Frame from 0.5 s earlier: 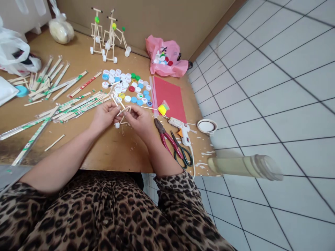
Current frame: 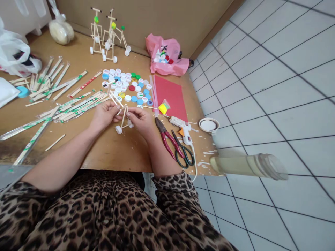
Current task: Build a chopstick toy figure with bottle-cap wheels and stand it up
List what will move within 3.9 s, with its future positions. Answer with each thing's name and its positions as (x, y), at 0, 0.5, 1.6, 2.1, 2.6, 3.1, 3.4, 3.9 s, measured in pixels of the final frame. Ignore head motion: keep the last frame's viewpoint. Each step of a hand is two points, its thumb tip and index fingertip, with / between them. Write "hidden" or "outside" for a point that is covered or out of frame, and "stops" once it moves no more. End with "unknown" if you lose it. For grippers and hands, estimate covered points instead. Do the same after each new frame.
left hand: (123, 106)/(120, 108) (123, 105)/(118, 108) (124, 104)/(118, 108) (119, 105)/(120, 110) (99, 91)/(95, 93) (112, 100)/(112, 97) (110, 100)/(111, 98) (113, 99)/(111, 97)

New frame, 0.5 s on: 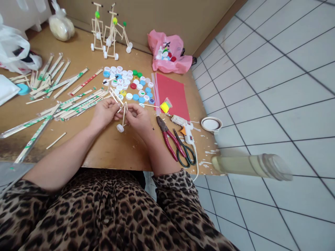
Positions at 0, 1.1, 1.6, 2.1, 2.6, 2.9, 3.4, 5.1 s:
left hand: (125, 103)/(119, 107) (126, 103)/(119, 106) (121, 104)/(121, 108) (101, 89)/(96, 91) (113, 98)/(113, 95) (111, 99)/(112, 96) (114, 98)/(112, 95) (110, 91)/(97, 112)
right hand: (120, 109)/(119, 109) (120, 109)/(118, 108) (120, 109)/(120, 109) (121, 109)/(122, 111) (121, 109)/(121, 111) (120, 110)/(120, 111) (119, 115)/(118, 108) (150, 97)/(141, 104)

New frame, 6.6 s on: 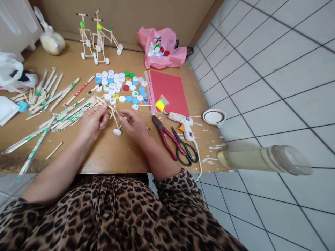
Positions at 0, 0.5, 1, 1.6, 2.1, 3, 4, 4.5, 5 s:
chopstick frame with handlebar and yellow wheel: (100, 102) (101, 98) (101, 97) (102, 99) (101, 100) (110, 100) (112, 96) (114, 105) (109, 99)
triangular chopstick axle with two white wheels: (117, 121) (115, 124) (118, 129) (119, 124) (125, 124) stops
left hand: (112, 101)/(109, 111) (116, 99)/(111, 106) (112, 97)/(109, 103) (113, 98)/(108, 106) (111, 99)/(108, 108) (114, 103)/(112, 112) (125, 111)/(124, 112) (116, 110)/(119, 110) (118, 109)/(117, 114)
right hand: (116, 117)/(115, 114) (117, 123)/(118, 123) (117, 129)/(121, 126) (114, 123)/(121, 125) (121, 121)/(126, 123) (123, 106)/(129, 113) (125, 105)/(128, 112) (120, 109)/(122, 113) (118, 112)/(121, 113)

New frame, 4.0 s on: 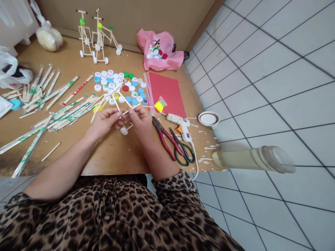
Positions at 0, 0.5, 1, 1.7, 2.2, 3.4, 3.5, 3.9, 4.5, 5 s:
chopstick frame with handlebar and yellow wheel: (114, 96) (115, 105) (110, 99) (110, 101) (109, 99) (101, 94) stops
white hot glue gun with orange trigger: (182, 123) (182, 123) (182, 123) (182, 123) (183, 123) (143, 109) stops
left hand: (126, 111)/(125, 112) (116, 110)/(120, 110) (118, 109)/(117, 114) (116, 110)/(115, 117) (115, 110)/(114, 116) (110, 104)/(110, 110) stops
right hand: (127, 106)/(129, 113) (121, 109)/(122, 113) (119, 112)/(121, 114) (183, 124)/(183, 123) (183, 131)/(186, 126) (140, 122)/(135, 121) (138, 122)/(135, 121) stops

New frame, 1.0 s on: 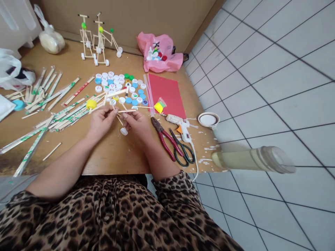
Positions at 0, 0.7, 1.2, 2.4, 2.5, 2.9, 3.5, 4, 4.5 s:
chopstick frame with handlebar and yellow wheel: (110, 100) (111, 101) (109, 100) (101, 95) stops
white hot glue gun with orange trigger: (182, 124) (182, 124) (182, 124) (141, 109) stops
left hand: (119, 110)/(117, 114) (116, 110)/(115, 117) (116, 111)/(114, 116) (110, 105)/(110, 110) stops
right hand: (119, 112)/(121, 114) (182, 125)/(182, 123) (183, 132)/(185, 127) (139, 122)/(135, 121) (138, 123)/(135, 121) (137, 123)/(135, 122) (137, 123)/(135, 122) stops

